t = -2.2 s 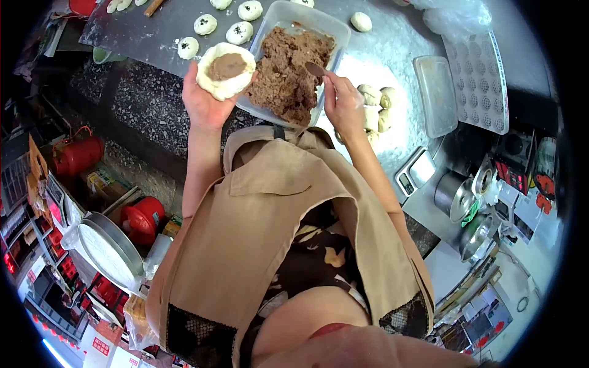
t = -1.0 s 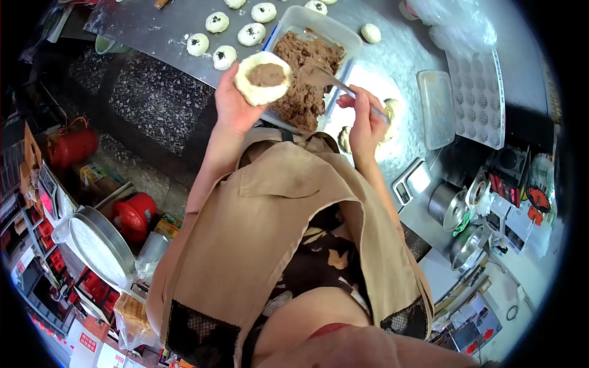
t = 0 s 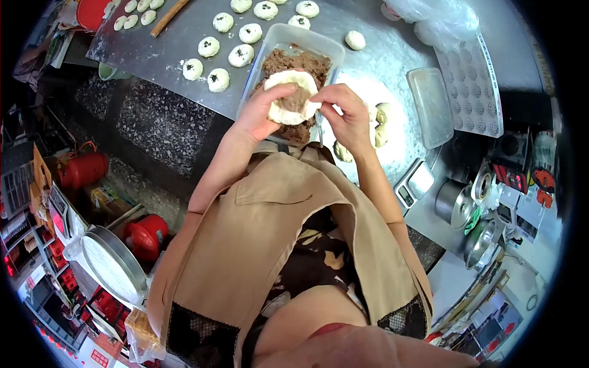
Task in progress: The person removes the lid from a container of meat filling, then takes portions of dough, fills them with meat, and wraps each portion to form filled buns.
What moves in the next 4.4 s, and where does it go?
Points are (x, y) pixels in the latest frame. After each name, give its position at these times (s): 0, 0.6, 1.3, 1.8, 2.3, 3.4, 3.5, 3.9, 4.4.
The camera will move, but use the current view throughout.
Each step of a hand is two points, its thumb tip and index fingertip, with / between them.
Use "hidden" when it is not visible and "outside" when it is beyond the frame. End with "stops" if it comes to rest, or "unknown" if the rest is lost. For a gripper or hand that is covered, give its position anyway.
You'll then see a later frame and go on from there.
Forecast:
white dough portion (bun): (293, 97) (306, 110) (309, 108) (320, 134) (322, 114) (347, 105) (352, 111) (361, 100) (367, 98)
left hand: (290, 84)/(300, 75) (312, 87)/(317, 72) (323, 121)/(323, 83) (336, 176)/(343, 96) (341, 129)/(344, 88) (372, 122)/(383, 87) (384, 122)/(387, 102) (387, 104)/(374, 53) (387, 108)/(389, 67)
right hand: (320, 105)/(314, 97) (319, 119)/(320, 99) (335, 125)/(333, 89) (338, 140)/(334, 125) (391, 92)/(381, 75) (373, 83)/(350, 71) (381, 86)/(359, 71) (389, 92)/(371, 67) (389, 86)/(379, 74)

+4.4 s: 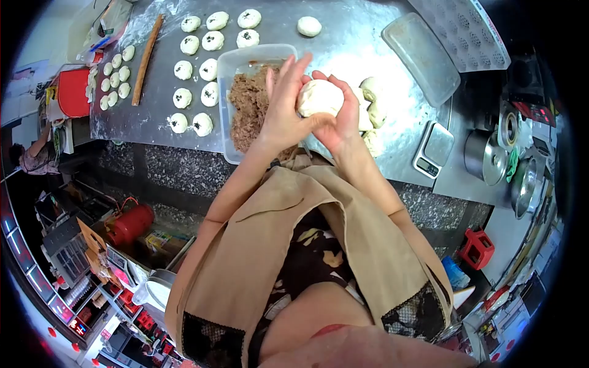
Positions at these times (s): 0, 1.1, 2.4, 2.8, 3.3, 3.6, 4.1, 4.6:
white dough portion (bun): (320, 100) (349, 21) (343, 35) stops
white dough portion (bun): (370, 88) hidden (351, 82) (324, 94) (303, 115) (294, 105) (258, 119) (263, 110)
left hand: (332, 112)/(315, 64) (303, 31)/(289, 6) outside outside outside (126, 310)/(120, 293) (228, 102)/(248, 78) (254, 154)/(187, 82)
right hand: (335, 78)/(316, 72) (338, 21)/(345, 14) (368, 70)/(359, 63) (358, 70)/(327, 64) (333, 87)/(311, 79) (330, 72)/(309, 71) (302, 83)/(280, 93) (292, 85)/(261, 82)

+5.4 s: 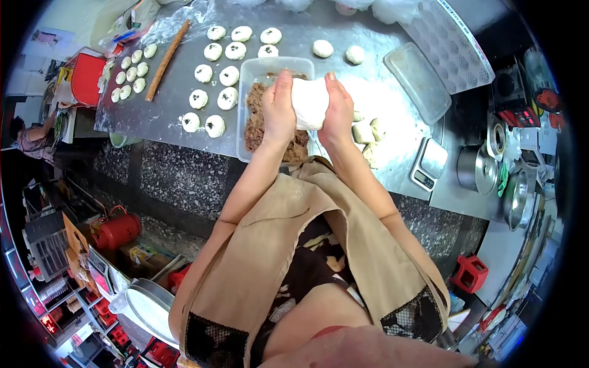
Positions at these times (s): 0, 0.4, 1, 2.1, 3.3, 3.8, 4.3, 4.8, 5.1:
white dough portion (bun): (309, 102) (305, 87) (310, 92) (314, 80) (298, 82) (316, 89) (308, 84) (292, 87) (294, 87)
left hand: (284, 73)/(302, 85) (307, 86)/(306, 82) (308, 79)/(307, 63) (312, 74)/(306, 60) (301, 81)/(296, 74) (321, 89)/(314, 72) (312, 81)/(308, 64) (289, 75)/(287, 62) (287, 74)/(282, 58)
right hand: (335, 74)/(317, 77) (336, 78)/(305, 79) (317, 86)/(314, 78) (327, 81)/(322, 69) (313, 85)/(310, 72) (326, 77)/(325, 68) (322, 76)/(324, 69) (308, 79)/(305, 74) (304, 87)/(303, 79)

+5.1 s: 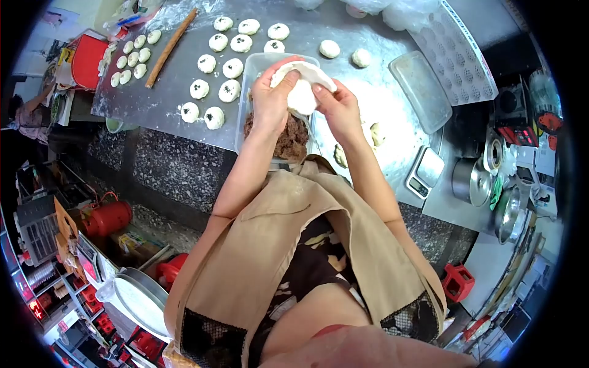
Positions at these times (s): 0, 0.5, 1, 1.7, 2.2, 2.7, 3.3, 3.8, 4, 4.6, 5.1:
metal spoon: (309, 132) (309, 132) (288, 99) (281, 118) (284, 107) (316, 104) (316, 128) stops
white dough portion (bun): (302, 86) (232, 94) (215, 126) (221, 128) (263, 121) (247, 106) (271, 113) (285, 121) (281, 117) (291, 117) (293, 127)
left hand: (297, 72)/(293, 56) (236, 88)/(226, 80) (208, 123)/(210, 112) (213, 126)/(215, 114) (233, 108)/(259, 100) (220, 102)/(244, 91) (266, 102)/(276, 93) (287, 113)/(290, 93) (279, 95)/(283, 79) (294, 148)/(281, 92) (306, 135)/(280, 68)
right hand: (313, 87)/(312, 78) (304, 121)/(312, 97) (314, 111)/(314, 110) (295, 126)/(297, 127) (312, 128)/(302, 115) (332, 131)/(324, 119) (299, 115)/(296, 107) (298, 123)/(300, 108) (300, 118)/(301, 106) (310, 137)/(298, 92) (317, 127)/(311, 108)

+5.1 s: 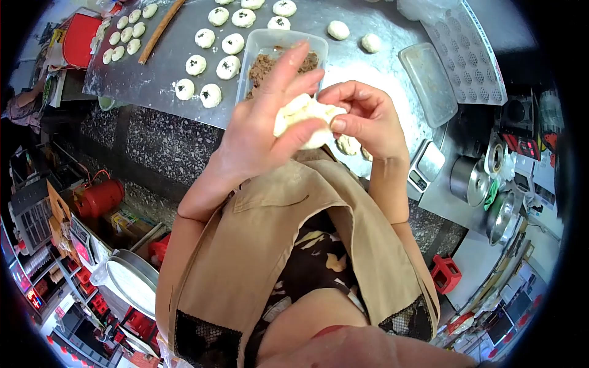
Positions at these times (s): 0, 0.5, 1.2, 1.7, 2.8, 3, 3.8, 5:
white dough portion (bun): (306, 121) (305, 114) (359, 102) (367, 102) (379, 75) (381, 59) (372, 68) (372, 68)
white dough portion: (359, 100) (359, 100) (359, 100) (359, 100) (359, 100) (359, 100) (354, 98) (347, 65)
left hand: (319, 129)/(296, 50) (331, 125)/(314, 45) (365, 108)/(318, 34) (366, 127)/(375, 59) (383, 92)/(373, 58) (362, 57)/(343, 27) (315, 82)/(310, 60) (343, 89)/(310, 10)
right hand: (333, 121)/(326, 99) (362, 90)/(365, 63) (374, 81)/(338, 58) (374, 79)/(344, 64) (380, 70)/(367, 63) (372, 54)/(374, 53) (356, 100)/(364, 94) (396, 64)/(349, 47)

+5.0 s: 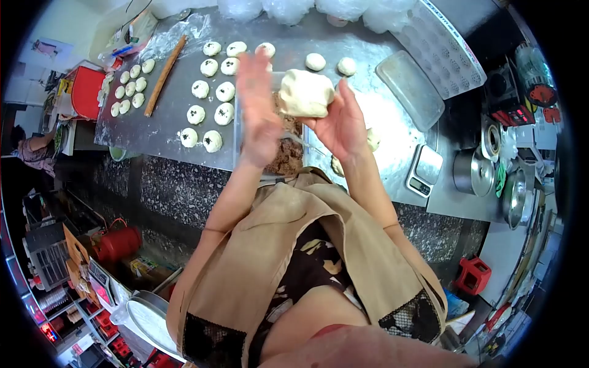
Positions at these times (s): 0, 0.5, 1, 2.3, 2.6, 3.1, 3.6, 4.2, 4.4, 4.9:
white dough portion: (306, 93) (299, 107) (305, 99) (302, 95) (301, 87) (300, 94) (300, 100) (302, 88) (298, 85) (280, 96)
left hand: (293, 113)/(261, 58) (274, 87)/(295, 91) (266, 95)/(269, 76) (301, 93)/(292, 76) (307, 87)/(298, 66) (299, 80)/(295, 65) (302, 95)/(304, 87) (304, 86)/(305, 73) (302, 79)/(302, 66) (280, 91)/(267, 77)
right hand: (346, 80)/(306, 77) (321, 85)/(312, 86) (325, 89)/(305, 84) (315, 90)/(313, 81) (316, 88)/(311, 78) (311, 92)/(307, 84) (316, 91)/(316, 81) (317, 87)/(315, 78) (312, 86)/(310, 75) (300, 112)/(311, 87)

